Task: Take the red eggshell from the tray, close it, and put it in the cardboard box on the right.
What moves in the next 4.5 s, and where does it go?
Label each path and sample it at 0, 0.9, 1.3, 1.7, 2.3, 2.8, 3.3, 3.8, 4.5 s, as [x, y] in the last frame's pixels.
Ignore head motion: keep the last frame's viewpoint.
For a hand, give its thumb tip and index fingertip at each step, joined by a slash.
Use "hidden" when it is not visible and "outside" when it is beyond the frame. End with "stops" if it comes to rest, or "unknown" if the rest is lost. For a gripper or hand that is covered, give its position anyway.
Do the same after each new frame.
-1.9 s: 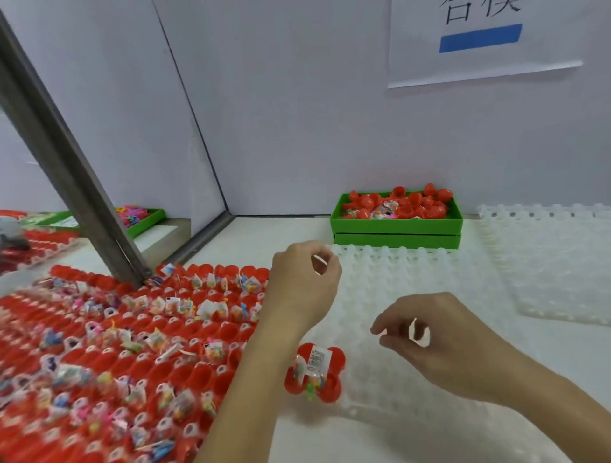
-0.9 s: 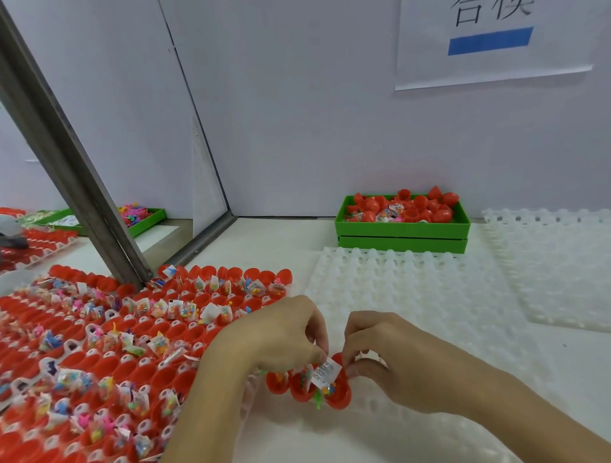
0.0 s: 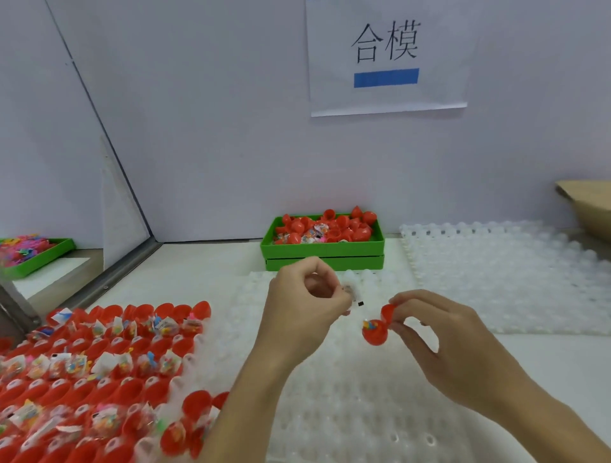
red plastic eggshell: [379, 326] [391, 320] [394, 324] [401, 329] [301, 280] [268, 278] [306, 290] [387, 326] [396, 309]
small white printed packet: [351, 291] [381, 315] [383, 321] [395, 318] [296, 276] [263, 274] [301, 285] [385, 319] [381, 302]
small green toy: [224, 449] [224, 449] [224, 449] [224, 449] [224, 449] [224, 449] [355, 325] [390, 330] [390, 308]
left hand: [343, 292]/[338, 294] [389, 314]/[383, 317] [389, 321]/[373, 309] [407, 343]/[396, 317] [303, 285]/[288, 270] [270, 282]/[254, 266] [306, 297]/[294, 280] [390, 340]/[381, 319] [391, 319]/[383, 303]
right hand: [394, 324]/[386, 328] [399, 324]/[393, 322] [386, 331]/[384, 309] [395, 325]/[394, 318] [291, 408]/[284, 400] outside/[225, 450] [373, 330]/[363, 338] [396, 329]/[395, 335] [424, 289]/[410, 276]

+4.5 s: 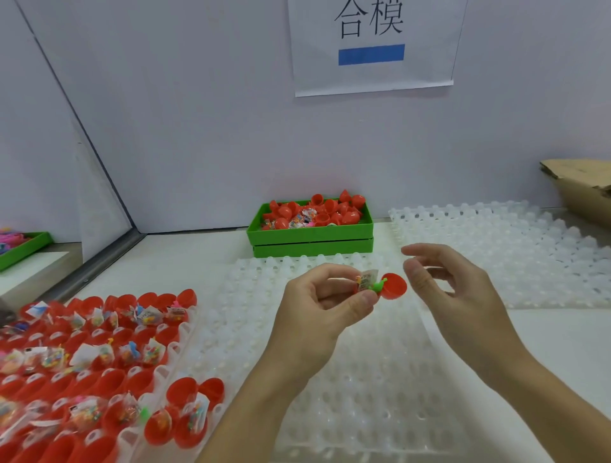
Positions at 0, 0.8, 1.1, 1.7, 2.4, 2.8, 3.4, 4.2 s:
small green toy: [378, 285] [370, 290] [370, 295] hidden hidden hidden hidden hidden
left hand: [379, 296]/[370, 280] [371, 294]/[369, 283] [365, 289]/[370, 283] [365, 290]/[371, 281] [377, 298]/[370, 268] [387, 299]/[381, 267] [381, 294]/[373, 272] [381, 312]/[386, 277]
right hand: [412, 264]/[398, 253] [391, 286]/[385, 272] [390, 286]/[383, 270] [389, 288]/[383, 271] [383, 293]/[386, 277] [384, 293]/[380, 270] [383, 295]/[382, 271] [388, 297]/[381, 280]

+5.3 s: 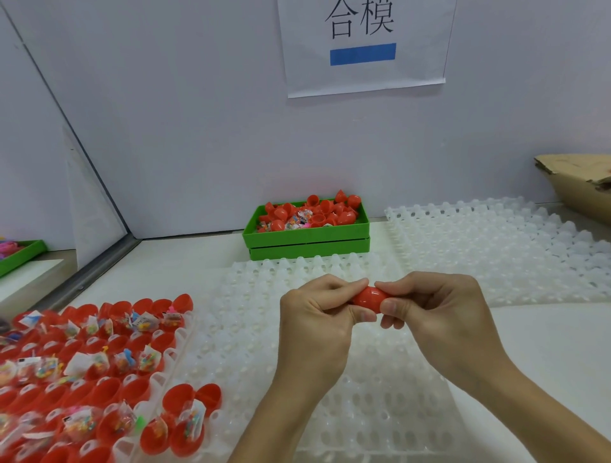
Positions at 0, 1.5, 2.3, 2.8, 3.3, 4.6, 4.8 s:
red plastic eggshell: [370, 300] [375, 298] [379, 286] [380, 290] [383, 286] [376, 299] [373, 293]
left hand: [366, 309]/[375, 281] [373, 309]/[383, 279] [392, 302]/[387, 260] [394, 302]/[396, 277] [392, 296]/[384, 269] [372, 306]/[382, 288] [391, 307]/[374, 255]
right hand: [378, 303]/[374, 294] [383, 301]/[376, 293] [395, 280]/[379, 272] [390, 280]/[381, 287] [394, 278]/[386, 277] [362, 305]/[351, 293] [375, 290]/[355, 283]

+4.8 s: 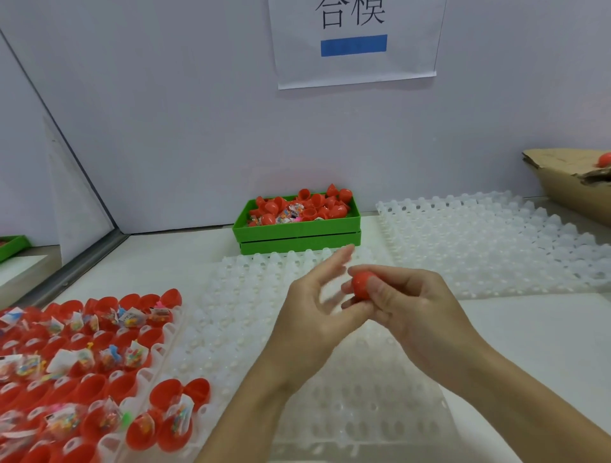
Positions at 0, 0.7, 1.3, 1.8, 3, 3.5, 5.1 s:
left hand: [380, 299]/[364, 247] [367, 284]/[370, 259] [353, 277]/[374, 282] [343, 277]/[362, 276] [371, 292]/[376, 264] [371, 287]/[380, 261] [369, 293]/[360, 258]
right hand: [365, 281]/[345, 275] [363, 288]/[342, 272] [355, 303]/[350, 254] [351, 303]/[353, 252] [357, 293]/[345, 275] [361, 289]/[345, 278] [359, 284]/[354, 279]

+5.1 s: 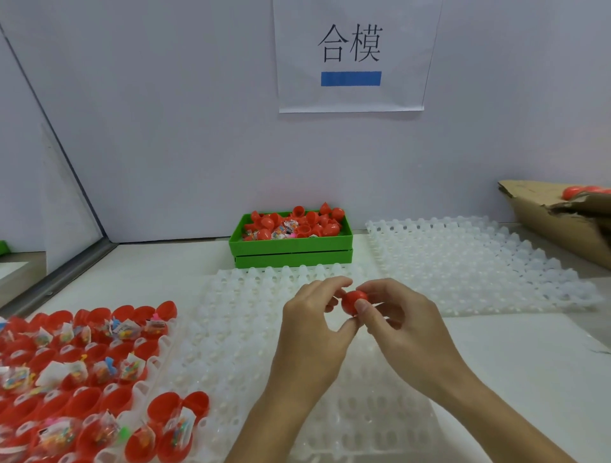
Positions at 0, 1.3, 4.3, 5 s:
red plastic eggshell: [182, 428] hidden [294, 309] [374, 329]
small red dinosaur toy: hidden hidden [319, 298] [388, 321]
left hand: [364, 309]/[356, 276] [335, 291]/[357, 289] [316, 310]/[323, 319] [384, 350]/[371, 310]
right hand: [355, 301]/[350, 296] [520, 191]/[513, 191] [316, 284]/[322, 296] [383, 317]/[404, 328]

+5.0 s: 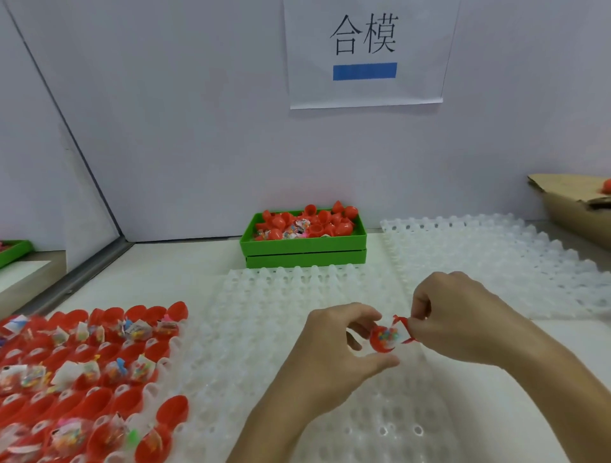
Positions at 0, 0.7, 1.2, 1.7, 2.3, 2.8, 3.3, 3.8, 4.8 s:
red plastic eggshell: [390, 336] [360, 302] [365, 307] [371, 317] [368, 319] [368, 305] [364, 306] [366, 300] [365, 299]
small red dinosaur toy: [404, 327] [369, 296] [385, 280] [375, 307] hidden hidden hidden hidden hidden
left hand: [400, 358]/[386, 314] [368, 318]/[359, 303] [370, 323]/[362, 304] [377, 330]/[373, 312] [378, 324]/[376, 313] [375, 318]/[369, 307] [373, 320]/[367, 310] [370, 311]/[364, 298] [359, 302]/[368, 296]
right hand: [399, 323]/[421, 334] [375, 303]/[370, 300] [393, 277]/[391, 279] [379, 302]/[377, 312] [366, 317]/[363, 320] [386, 287]/[372, 268] [386, 295]/[371, 288] [386, 292]/[374, 280] [380, 295]/[371, 281]

